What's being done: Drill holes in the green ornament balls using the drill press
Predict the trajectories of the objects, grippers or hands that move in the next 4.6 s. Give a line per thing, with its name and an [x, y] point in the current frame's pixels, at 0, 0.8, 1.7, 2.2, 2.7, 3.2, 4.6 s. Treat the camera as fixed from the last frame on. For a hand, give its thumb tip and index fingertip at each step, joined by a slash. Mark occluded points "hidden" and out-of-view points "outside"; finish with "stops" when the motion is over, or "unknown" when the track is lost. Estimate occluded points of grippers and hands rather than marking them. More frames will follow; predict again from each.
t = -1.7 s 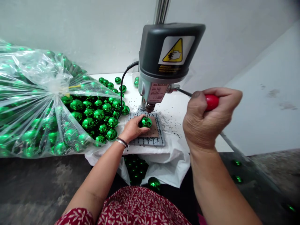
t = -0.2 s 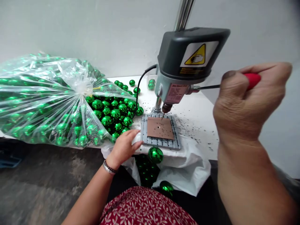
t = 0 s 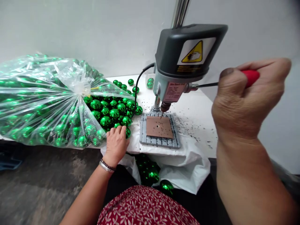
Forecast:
drill press lever with red knob: [247, 78] [247, 81] [246, 80] [246, 80] [247, 81] [242, 90] [246, 70]
shiny green ornament ball: [118, 128] [147, 124] [150, 122] [153, 123] [158, 122] [159, 123] [158, 124]
left hand: [125, 138]/[126, 128] [147, 121]/[147, 120] [155, 123]/[150, 116] [158, 123]/[155, 118] [162, 126]/[159, 116] [164, 128]/[160, 116] [162, 131]/[160, 120]
right hand: [228, 72]/[228, 73] [230, 74]/[233, 76] [229, 71]/[234, 75] [223, 71]/[234, 75] [229, 70]/[231, 77] [226, 79]/[229, 82] [227, 64]/[231, 68]

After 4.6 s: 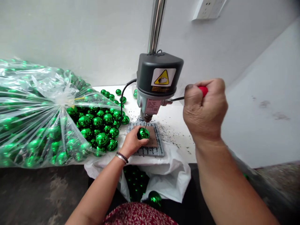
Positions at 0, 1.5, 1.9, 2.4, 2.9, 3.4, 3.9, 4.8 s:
drill press lever with red knob: [201, 92] [203, 97] [203, 97] [203, 96] [200, 80] [192, 65] stops
shiny green ornament ball: hidden [103, 130] [135, 149] [137, 137] [137, 134] [138, 131] [139, 131] [141, 131]
left hand: [147, 140]/[145, 130] [107, 133]/[103, 121] [141, 151]/[134, 137] [140, 141]/[136, 130] [142, 134]/[138, 129] [143, 132]/[139, 126] [144, 132]/[140, 126] [146, 136]/[142, 124]
right hand: [188, 86]/[192, 89] [192, 91]/[192, 89] [188, 89]/[191, 91] [190, 89]/[193, 91] [190, 74]/[194, 77] [185, 62]/[188, 58] [188, 60]/[190, 55] [186, 62]/[190, 57]

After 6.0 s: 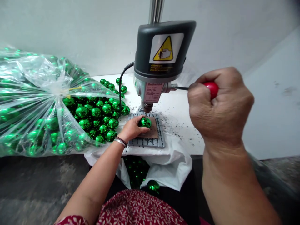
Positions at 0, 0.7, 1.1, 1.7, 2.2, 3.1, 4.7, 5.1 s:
drill press lever with red knob: [209, 90] [201, 105] [203, 103] [215, 74] [214, 77] [214, 79] [211, 80] [208, 40]
shiny green ornament ball: [145, 123] [145, 124] [145, 124] [135, 147] [119, 176] hidden hidden hidden
shiny green ornament ball: [111, 136] [111, 136] [111, 136] [111, 136] [113, 135] [109, 124] hidden [152, 121]
left hand: [148, 130]/[146, 118] [149, 130]/[146, 118] [148, 130]/[145, 119] [134, 155]/[135, 137] [114, 141]/[111, 130] [101, 119]/[105, 114] unknown
right hand: [198, 87]/[193, 87] [189, 99]/[190, 99] [189, 96]/[190, 98] [197, 71]/[197, 72] [196, 73]/[196, 73] [200, 70]/[197, 72] [201, 69]/[200, 73] [152, 121]/[155, 110]

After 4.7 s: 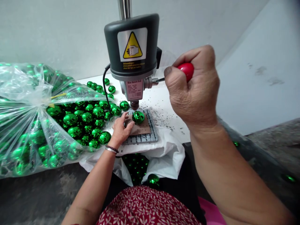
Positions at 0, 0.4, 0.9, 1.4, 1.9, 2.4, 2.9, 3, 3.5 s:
drill press lever with red knob: [185, 72] [176, 34] [176, 34] [176, 34] [176, 34] [176, 34] hidden hidden hidden
shiny green ornament ball: hidden [142, 118] [140, 120] [136, 117] [136, 119] stops
right hand: [170, 63]/[172, 67] [142, 118]/[143, 106] [137, 124]/[137, 114] [135, 115]/[134, 113] [136, 119]/[134, 114] [138, 124]/[134, 115] [156, 178]/[147, 171] [159, 188]/[146, 177] [151, 184]/[153, 176]

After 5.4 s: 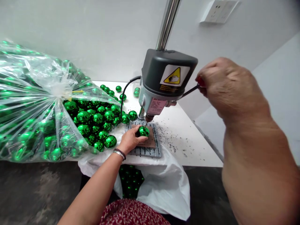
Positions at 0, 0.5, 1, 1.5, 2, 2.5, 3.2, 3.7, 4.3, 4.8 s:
drill press lever with red knob: [202, 82] [215, 103] [205, 112] [192, 127] [213, 81] [215, 84] [215, 82] [212, 82] stops
shiny green ornament ball: [143, 133] [143, 132] [143, 132] [143, 131] [142, 136] [130, 166] hidden hidden hidden hidden
shiny green ornament ball: [111, 141] [111, 141] [111, 141] [111, 141] [111, 141] [110, 142] [132, 134] [137, 134] [135, 135] [134, 130]
left hand: [146, 138]/[143, 127] [146, 138]/[144, 127] [146, 138]/[143, 127] [146, 138]/[143, 126] [144, 144]/[143, 130] [113, 146]/[112, 135] [135, 133]/[131, 126] [141, 138]/[139, 128] [137, 141]/[137, 129] [134, 127]/[130, 124]
right hand: [203, 62]/[194, 80] [204, 89]/[203, 99] [199, 104]/[197, 110] [186, 124]/[184, 123] [204, 71]/[211, 81] [208, 76]/[214, 85] [205, 76]/[213, 84] [201, 73]/[212, 84] stops

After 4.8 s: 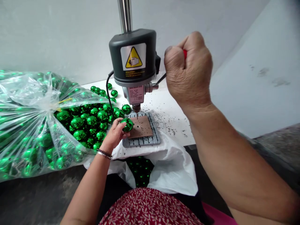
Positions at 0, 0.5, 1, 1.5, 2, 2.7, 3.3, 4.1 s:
drill press lever with red knob: [182, 55] [181, 55] [180, 54] [183, 61] [182, 88] [175, 110] [179, 50] [180, 51]
shiny green ornament ball: [127, 125] [132, 124] [137, 123] [138, 124] [138, 124] [138, 124] [137, 130] hidden
left hand: [126, 122]/[124, 120] [135, 123]/[132, 119] [140, 128]/[136, 117] [143, 128]/[138, 117] [143, 128]/[138, 118] [143, 129]/[139, 118] [142, 136]/[139, 124] [125, 114]/[119, 109]
right hand: [167, 48]/[179, 57] [166, 48]/[179, 57] [165, 48]/[181, 56] [167, 53]/[178, 63] [171, 82]/[177, 88] [165, 106]/[168, 107] [167, 44]/[172, 55] [168, 40]/[171, 57]

